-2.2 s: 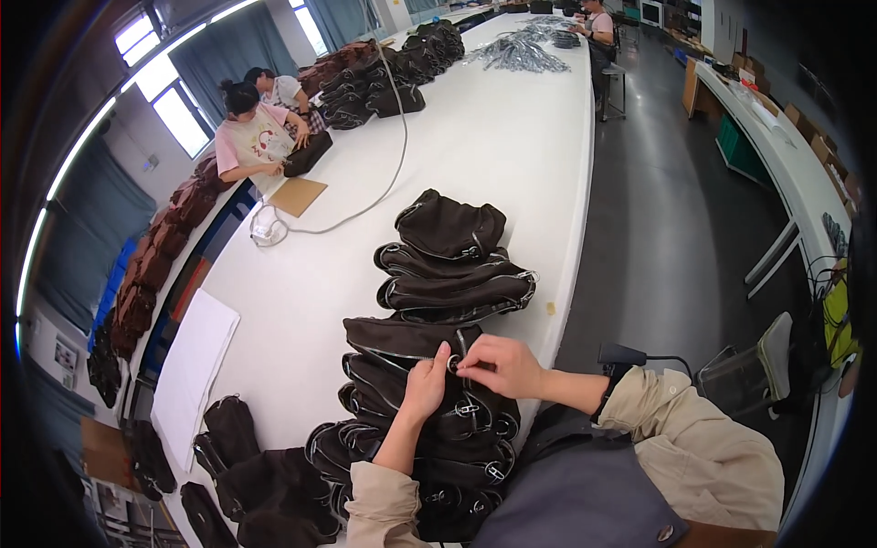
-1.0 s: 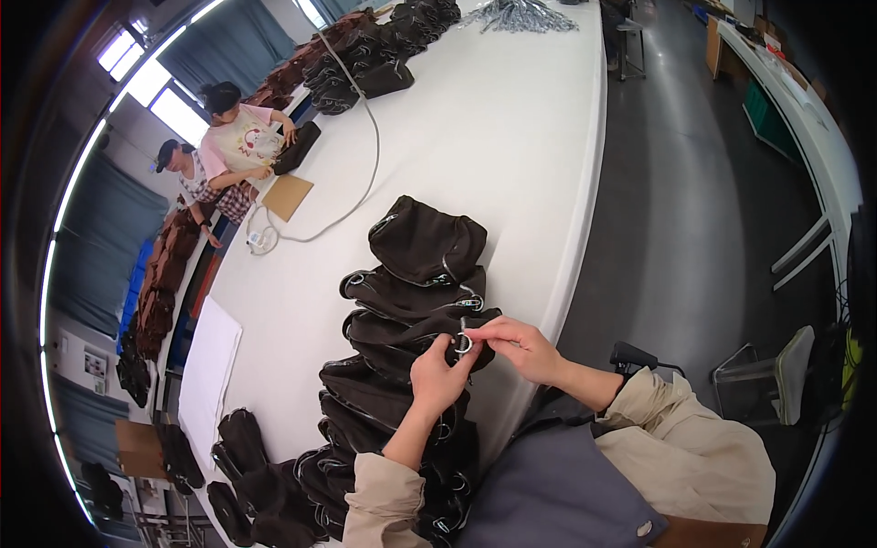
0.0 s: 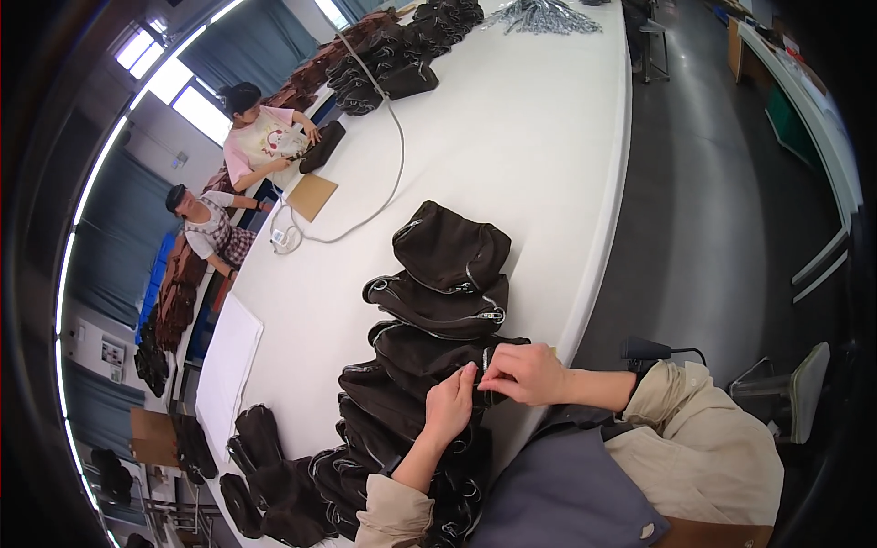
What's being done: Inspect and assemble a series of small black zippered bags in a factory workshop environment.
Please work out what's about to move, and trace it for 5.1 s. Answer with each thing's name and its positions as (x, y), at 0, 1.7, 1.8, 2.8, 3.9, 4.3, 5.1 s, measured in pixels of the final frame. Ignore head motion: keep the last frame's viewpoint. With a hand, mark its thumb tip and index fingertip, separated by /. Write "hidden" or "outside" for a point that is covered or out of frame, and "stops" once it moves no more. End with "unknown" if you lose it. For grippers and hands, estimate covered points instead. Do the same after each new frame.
black zippered bag: (436, 306) (438, 307) (437, 307) (445, 303) (441, 330) (451, 320) (470, 317)
black zippered bag: (438, 356) (468, 385) stops
left hand: (472, 364)/(474, 372) (452, 336)/(449, 312) (450, 337)/(447, 317) (457, 307)/(444, 329) (467, 346)/(463, 365) (461, 361)/(455, 360) (483, 280)/(467, 289)
right hand: (486, 387)/(494, 380) (465, 322)/(476, 315) (466, 321)/(475, 316) (486, 342)/(483, 336) (489, 327)/(496, 331) (465, 294)/(463, 280) (503, 264)/(491, 259)

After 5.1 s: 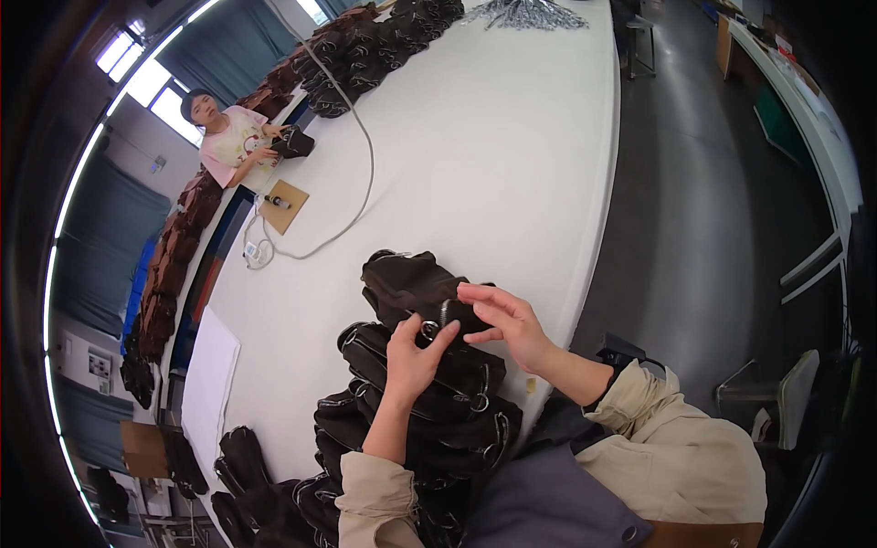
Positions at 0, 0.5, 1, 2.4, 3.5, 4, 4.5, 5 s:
black zippered bag: (418, 290) (434, 302) (432, 321) (446, 319) (323, 308) stops
stack of black zippered bags: (425, 504) (425, 504) (425, 504) (425, 504) (427, 448) (437, 439) stops
left hand: (455, 321)/(438, 328) (422, 305)/(420, 333) (441, 340)/(442, 346) outside (506, 411)/(520, 397) outside outside outside
right hand: (476, 306)/(463, 300) (450, 357)/(448, 355) (452, 337)/(464, 337) (454, 337)/(454, 327) (395, 410)/(399, 405) (521, 389)/(532, 402) (458, 547)/(481, 543) outside

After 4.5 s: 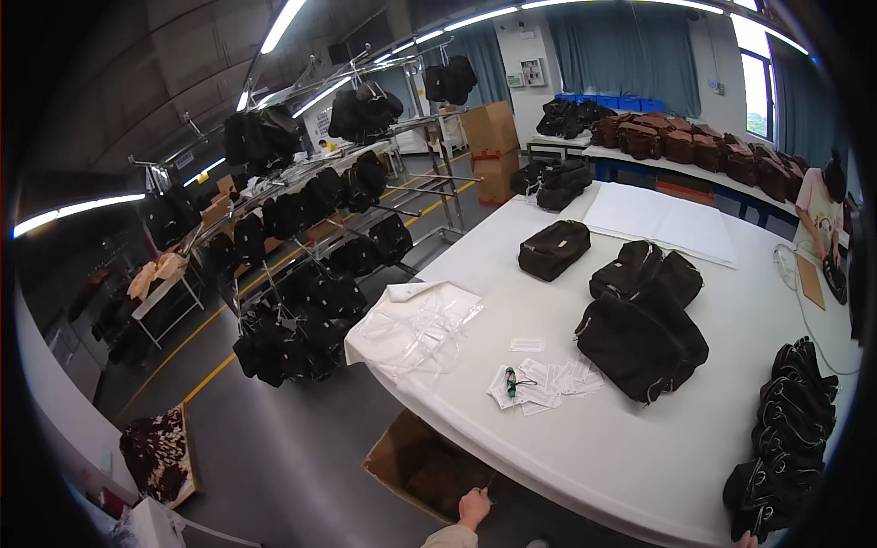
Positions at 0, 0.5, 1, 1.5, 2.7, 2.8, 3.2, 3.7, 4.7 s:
black zippered bag: (806, 363) (806, 363) (806, 363) (809, 375) (820, 354) (823, 351) (830, 347) (840, 330) (840, 330)
green long-nozzle lighter: (561, 530) (669, 546) outside hidden (834, 399) hidden hidden (824, 430) (814, 424)
left hand: (486, 489)/(480, 493) (672, 528)/(673, 526) (781, 480)/(771, 495) (801, 359)/(801, 355) (788, 379)/(802, 349) (792, 379)/(802, 354) (791, 356)/(791, 357) (784, 384)/(788, 389) (781, 389)/(794, 363)
right hand: (750, 534)/outside outside/(647, 533) unknown

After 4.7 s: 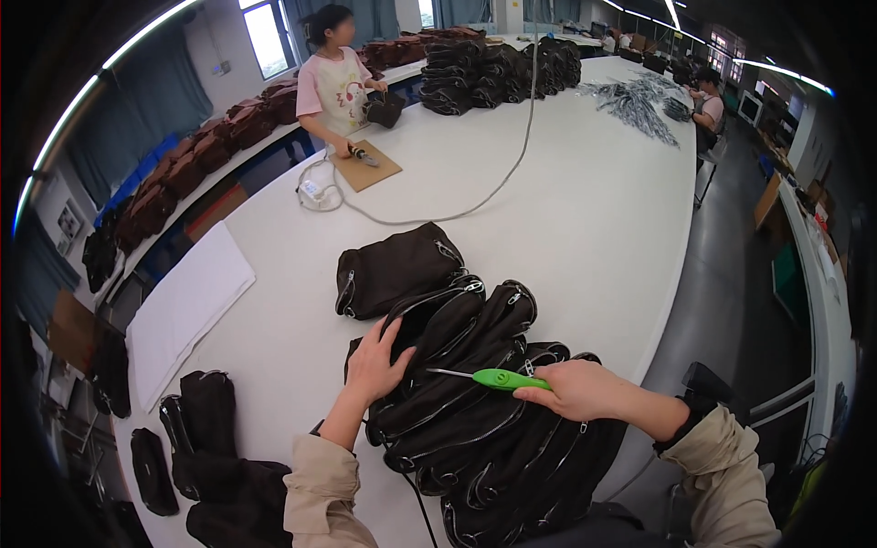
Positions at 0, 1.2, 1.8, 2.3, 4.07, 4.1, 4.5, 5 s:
black zippered bag: (459, 349) (454, 328) (454, 326) (445, 333) stops
black zippered bag: (459, 411) (459, 411) (459, 411) (456, 386) (449, 381) stops
green long-nozzle lighter: (503, 379) (548, 351) (573, 343) (519, 424) (589, 409) (588, 411) (577, 405) (591, 417)
left hand: (410, 361)/(395, 317) (418, 358)/(427, 344) (434, 373)/(429, 342) (427, 410)/(429, 389) (436, 426)/(434, 421) (434, 424)/(433, 420) (458, 437)/(446, 402) (435, 422)/(436, 419)
right hand: (519, 396)/(552, 394) (561, 368)/(593, 373) (586, 358)/(612, 367) (538, 440)/(575, 433) (606, 430)/(623, 425) (604, 433)/(622, 427) (590, 424)/(617, 419) (605, 440)/(621, 438)

